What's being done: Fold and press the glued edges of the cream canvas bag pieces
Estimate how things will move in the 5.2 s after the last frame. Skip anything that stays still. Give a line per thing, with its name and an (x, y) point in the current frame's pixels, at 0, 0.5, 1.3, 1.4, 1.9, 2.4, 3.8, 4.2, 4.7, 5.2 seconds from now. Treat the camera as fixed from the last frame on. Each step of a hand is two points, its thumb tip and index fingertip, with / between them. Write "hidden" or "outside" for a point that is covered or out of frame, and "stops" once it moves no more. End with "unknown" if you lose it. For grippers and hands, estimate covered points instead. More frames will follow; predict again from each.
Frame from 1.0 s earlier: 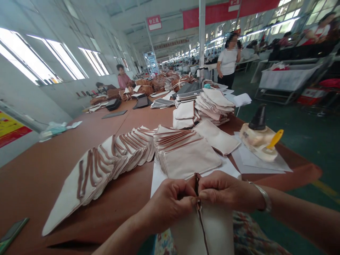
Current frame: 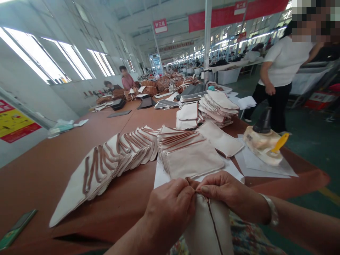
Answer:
cream canvas pouch with brown trim: (207, 224) (210, 226) (214, 226) (222, 218) (186, 223) (203, 213) (215, 219) (215, 223) (219, 226) (219, 226)
left hand: (192, 194)/(196, 197) (189, 202)/(196, 195) (206, 198)/(197, 211) (195, 209)/(195, 215) (206, 192)/(190, 207) (203, 218)/(193, 208) (209, 199)/(205, 205) (212, 188)/(208, 205) (219, 207)/(211, 212) (207, 183)/(209, 213)
right hand: (201, 191)/(206, 203) (200, 194)/(210, 206) (210, 198)/(216, 202) (222, 175)/(222, 181) (196, 220)/(198, 196) (214, 198)/(213, 194) (210, 198)/(215, 199) (222, 204)/(222, 213) (217, 202)/(225, 211) (219, 208)/(227, 213)

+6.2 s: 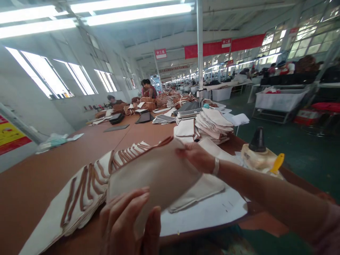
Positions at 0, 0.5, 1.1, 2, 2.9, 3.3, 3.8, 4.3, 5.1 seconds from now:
cream canvas pouch with brown trim: (154, 177) (190, 121) stops
cream canvas pouch with brown trim: (199, 190) (193, 179) (206, 201) outside outside outside outside outside outside
left hand: (155, 203)/(153, 195) (193, 166)/(190, 161) (176, 190)/(180, 185) (176, 239)/(182, 228) (196, 240)/(194, 245) (199, 240)/(193, 248) (198, 247)/(197, 247) (205, 253)/outside outside
right hand: (174, 151)/(172, 155) (200, 143)/(199, 143) (198, 168)/(197, 167) outside/(198, 232) (199, 231)/(202, 240) (196, 229)/(201, 239) (203, 237)/(201, 247) (218, 252)/outside (213, 218)/(223, 227)

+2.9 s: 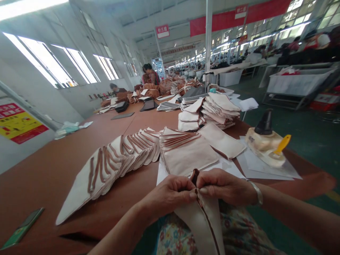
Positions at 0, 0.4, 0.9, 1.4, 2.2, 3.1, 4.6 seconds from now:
cream canvas pouch with brown trim: (202, 218) (205, 219) (206, 222) (210, 226) (219, 222) (195, 230) (214, 225)
left hand: (198, 197)/(197, 201) (201, 198)/(196, 204) (200, 202)/(199, 203) (205, 205)/(201, 209) (192, 206)/(187, 208) (210, 218)/(197, 208) (208, 196)/(208, 206)
right hand: (201, 191)/(203, 198) (199, 189)/(203, 197) (204, 195)/(202, 201) (216, 203)/(214, 208) (213, 180)/(221, 189) (197, 223)/(192, 196) (207, 200)/(212, 198)

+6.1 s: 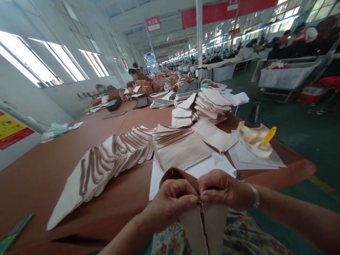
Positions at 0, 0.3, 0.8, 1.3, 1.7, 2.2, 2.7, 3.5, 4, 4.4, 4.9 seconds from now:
cream canvas pouch with brown trim: (202, 221) (208, 222) (209, 220) (211, 224) (210, 222) (187, 185) (164, 99) (186, 103) stops
cream canvas pouch with brown trim: (184, 152) (184, 152) (184, 152) (184, 152) (184, 152) (184, 152) (184, 152) (183, 153) (166, 185) (174, 197) (182, 210)
left hand: (200, 199)/(195, 204) (204, 208)/(195, 191) (191, 195)/(194, 197) (190, 205)/(196, 196) (197, 189)/(195, 199) (168, 174)/(172, 180) unknown
right hand: (204, 199)/(210, 203) (201, 195)/(208, 200) (200, 187)/(201, 198) (201, 194)/(206, 202) (203, 199)/(204, 201) (195, 191)/(185, 162) (178, 98)/(177, 100) (206, 135)/(206, 135) (184, 150)/(183, 149) (178, 176)/(159, 158) (189, 195)/(195, 195)

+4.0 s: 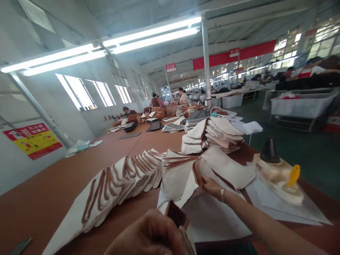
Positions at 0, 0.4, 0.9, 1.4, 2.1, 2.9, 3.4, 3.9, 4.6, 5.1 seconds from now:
cream canvas pouch with brown trim: (178, 223) (185, 241) outside outside outside outside outside outside outside outside
cream canvas pouch with brown trim: (185, 183) (192, 182) stops
right hand: (195, 181)/(194, 180) (190, 215)/(172, 191) (201, 241)/(208, 243) (208, 241)/(216, 245) (206, 234)/(212, 232) (214, 238)/(211, 245) (214, 233)/(224, 249) (218, 250)/(225, 254) (214, 223)/(216, 223) (200, 245)/(209, 247)

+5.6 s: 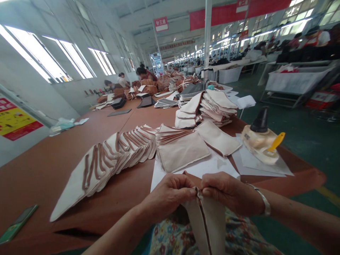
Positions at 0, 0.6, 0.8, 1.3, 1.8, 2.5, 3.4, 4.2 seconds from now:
cream canvas pouch with brown trim: (206, 220) (213, 222) (215, 222) (214, 223) (216, 224) (218, 220) (222, 221) (227, 226)
left hand: (201, 194)/(197, 198) (201, 193)/(198, 201) (202, 193)/(200, 201) (209, 189)/(204, 200) (204, 198)/(202, 204) (196, 192)/(200, 193) (191, 197)/(197, 192) (211, 202)/(210, 201)
right hand: (204, 193)/(210, 200) (202, 191)/(207, 194) (203, 194)/(206, 194) (212, 194)/(211, 201) (209, 195)/(217, 202) (205, 184)/(208, 194) (211, 189)/(217, 195) (218, 196)/(219, 198)

